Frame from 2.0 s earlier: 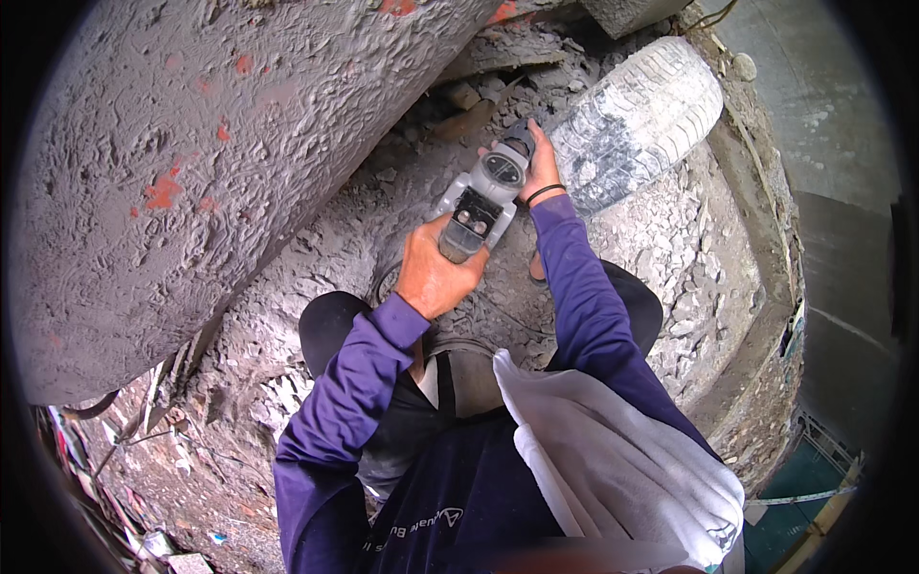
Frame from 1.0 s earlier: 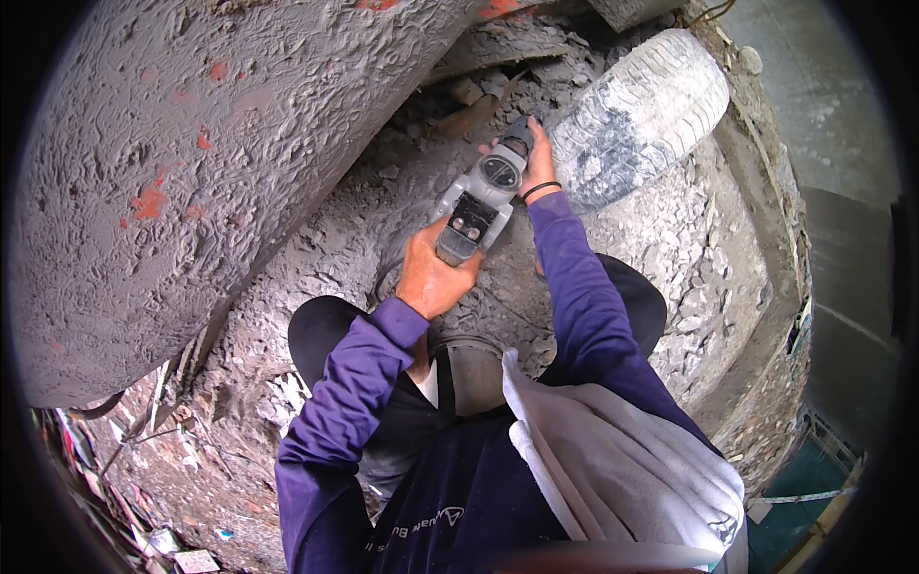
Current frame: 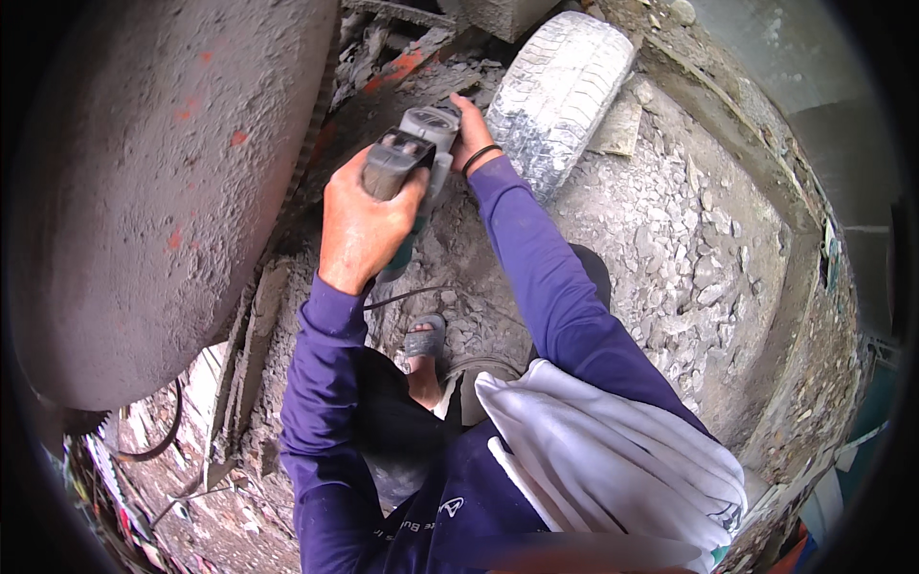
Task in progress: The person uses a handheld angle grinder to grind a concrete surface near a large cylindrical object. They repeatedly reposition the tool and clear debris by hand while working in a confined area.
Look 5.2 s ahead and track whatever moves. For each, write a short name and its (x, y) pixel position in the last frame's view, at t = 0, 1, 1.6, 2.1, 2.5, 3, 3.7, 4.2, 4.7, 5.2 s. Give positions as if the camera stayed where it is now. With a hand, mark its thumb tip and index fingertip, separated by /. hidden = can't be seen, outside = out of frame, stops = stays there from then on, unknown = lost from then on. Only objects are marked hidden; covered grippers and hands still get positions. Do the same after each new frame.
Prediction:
teal and grey power hammer: (416, 161) (491, 22) (486, 32) (486, 33) (484, 33) (497, 40) (457, 143) (431, 158) (425, 142) (418, 236)
left hand: (420, 174)/(407, 165) (478, 3)/(463, 20) (487, 16)/(473, 29) (484, 26)/(471, 38) (484, 32)/(472, 43) (488, 39)/(476, 46) (466, 126)/(453, 114) (459, 183)/(447, 184) (449, 170)/(438, 167) (470, 294)/(454, 250)
right hand: (453, 90)/(419, 106) (480, 40)/(484, 10) (462, 64)/(491, 40) (462, 63)/(491, 38) (465, 65)/(490, 41) (471, 68)/(490, 52) (483, 110)/(470, 72) (480, 128)/(453, 90) (469, 126)/(452, 90) (471, 163)/(465, 126)

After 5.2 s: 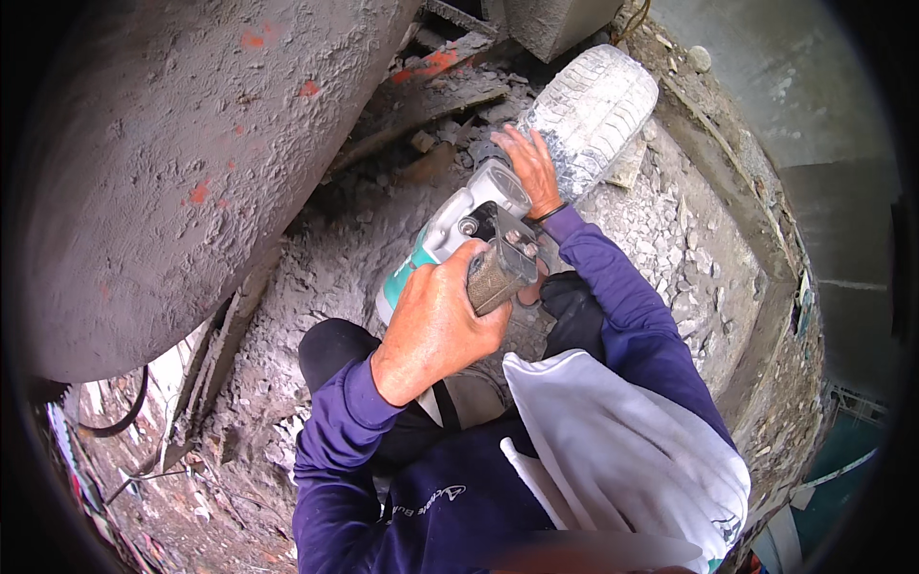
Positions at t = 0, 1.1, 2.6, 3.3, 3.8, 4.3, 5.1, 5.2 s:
teal and grey power hammer: (457, 237) (445, 217) (492, 84) (509, 103) (517, 133) (520, 100) (511, 90) (507, 80)
left hand: (503, 303)/(490, 257) (472, 283)/(472, 251) (535, 57)/(514, 68) (551, 65)/(528, 69) (563, 62)/(540, 64) (555, 65)/(531, 69) (556, 37)/(528, 51) (551, 32)/(526, 47)
right hand: (493, 173)/(495, 136) (504, 158)/(503, 131) (503, 94)/(519, 67) (512, 100)/(523, 84) (517, 113)/(520, 97) (519, 91)/(525, 77) (510, 90)/(519, 69) (511, 83)/(524, 62)

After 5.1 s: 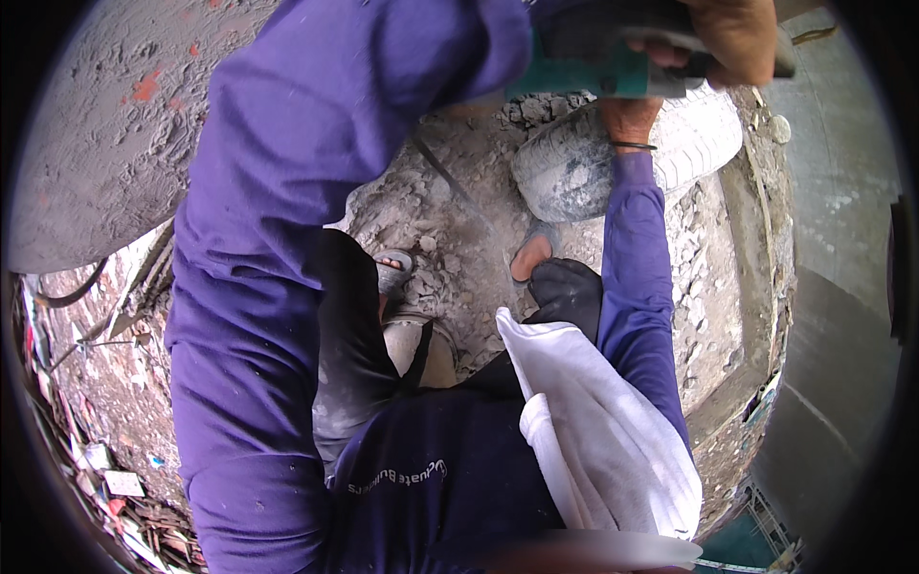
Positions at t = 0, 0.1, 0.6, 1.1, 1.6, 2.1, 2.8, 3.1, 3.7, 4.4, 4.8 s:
teal and grey power hammer: (610, 69) (609, 57) (609, 32) (602, 65) (613, 55) (609, 49) (540, 125) (481, 169) (447, 213) (420, 262) (357, 343)
left hand: (719, 51)/(670, 43) (712, 41)/(667, 37) (684, 13)/(653, 18) (682, 3)/(656, 10) outside/(660, 9) (675, 1)/(660, 10) (596, 86)/(573, 87) (483, 184)/(480, 161) (447, 253)/(438, 232) (422, 300)/(410, 290) (350, 293)/(341, 296)
right hand: (600, 66)/(620, 50) (605, 59)/(628, 46) (598, 57)/(623, 49) (603, 60)/(619, 52) (598, 61)/(624, 53) (589, 91)/(624, 85) (612, 178)/(618, 180) (596, 170)/(604, 172) (584, 162)/(593, 167) (580, 144)/(589, 147) (567, 170)/(578, 170)

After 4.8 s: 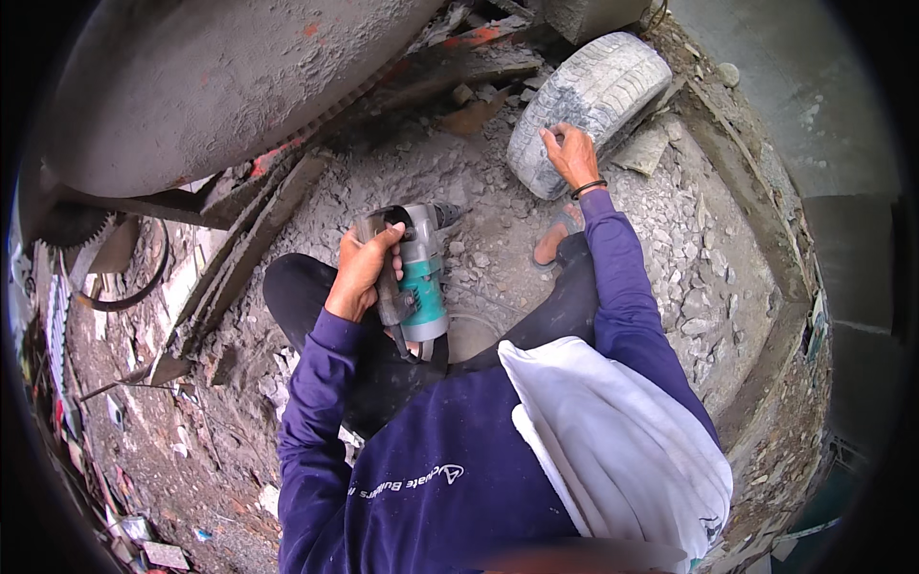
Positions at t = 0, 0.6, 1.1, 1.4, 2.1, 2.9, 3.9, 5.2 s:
teal and grey power hammer: (412, 273) (443, 168) (463, 131) (442, 126) (447, 133) (446, 131) (442, 127) (447, 135)
left hand: (403, 224)/(396, 231) (444, 100)/(435, 111) (467, 80)/(462, 92) (455, 77)/(451, 88) (471, 87)/(462, 98) (463, 85)/(457, 97) (463, 85)/(456, 93) (479, 97)/(472, 102)
right hand: (546, 127)/(556, 131) (516, 153)/(520, 144) (522, 105)/(533, 102) (504, 131)/(511, 126) (532, 89)/(532, 96) (528, 94)/(539, 90) (520, 112)/(533, 106) (509, 208)/(512, 201)

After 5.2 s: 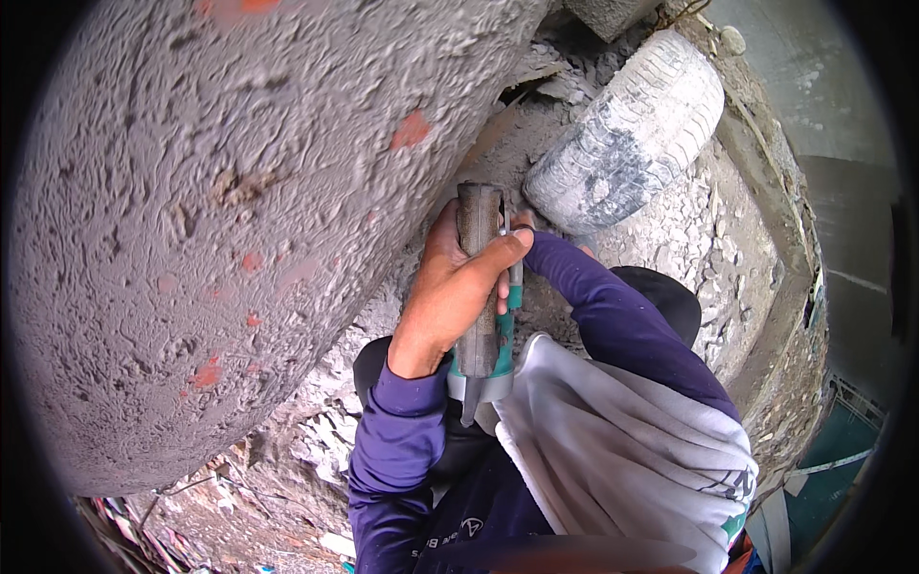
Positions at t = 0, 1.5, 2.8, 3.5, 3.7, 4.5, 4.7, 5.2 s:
teal and grey power hammer: (487, 301) (501, 312) (472, 349) (486, 352) (487, 324) (491, 383) (498, 402) (471, 398)
left hand: (529, 235)/(505, 219) (524, 195)/(515, 219) (504, 378)/(480, 354) (509, 382)/(491, 403) (508, 367)/(492, 390) (513, 351)/(499, 365) (536, 372)/(513, 387) (472, 367)/(463, 371)
right hand: (501, 226)/(502, 215) (536, 232)/(533, 233) (486, 259)/(465, 276) (483, 245)/(469, 261) (516, 237)/(508, 249) (648, 569)/(629, 570) outside outside

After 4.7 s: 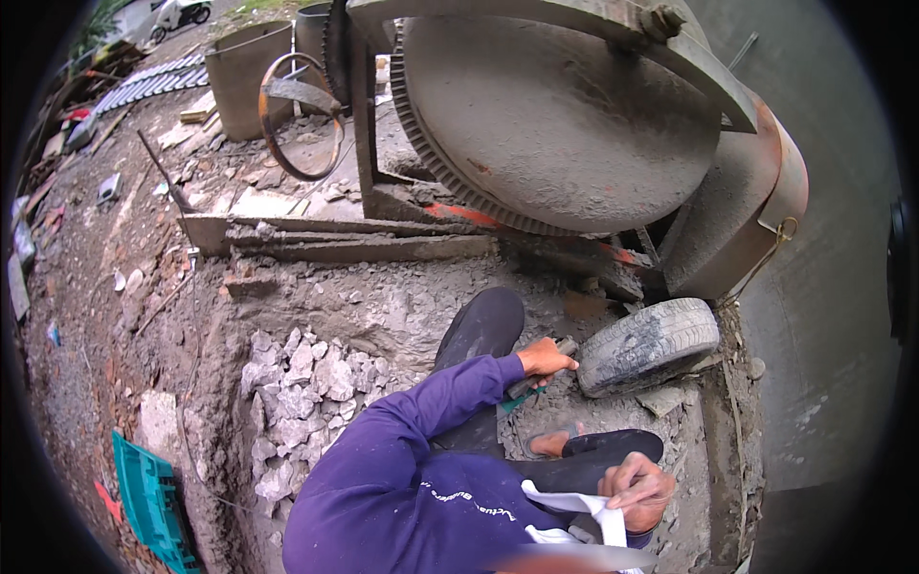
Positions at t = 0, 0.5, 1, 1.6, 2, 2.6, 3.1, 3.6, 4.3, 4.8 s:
teal and grey power hammer: (534, 380) (526, 362) (508, 359) (517, 365) (517, 367) (525, 367) (532, 369) (532, 366) (527, 388) (566, 344)
left hand: (578, 364)/(554, 373) (553, 336)/(537, 345) (531, 324)/(517, 334) (538, 331)/(523, 342) (540, 334)/(524, 344) (550, 344)/(535, 353) (558, 352)/(541, 361) (554, 354)/(537, 362) (557, 408)/(540, 399) (570, 371)/(559, 368)
right hand: (612, 510)/(617, 497) (576, 539)/(555, 511) (720, 417)/(713, 388) (739, 460)/(707, 434) (750, 445)/(705, 427) (705, 469)/(667, 433) (648, 407)/(635, 392) (557, 358)/(547, 371) (548, 360)/(538, 365) (606, 310)/(599, 314)

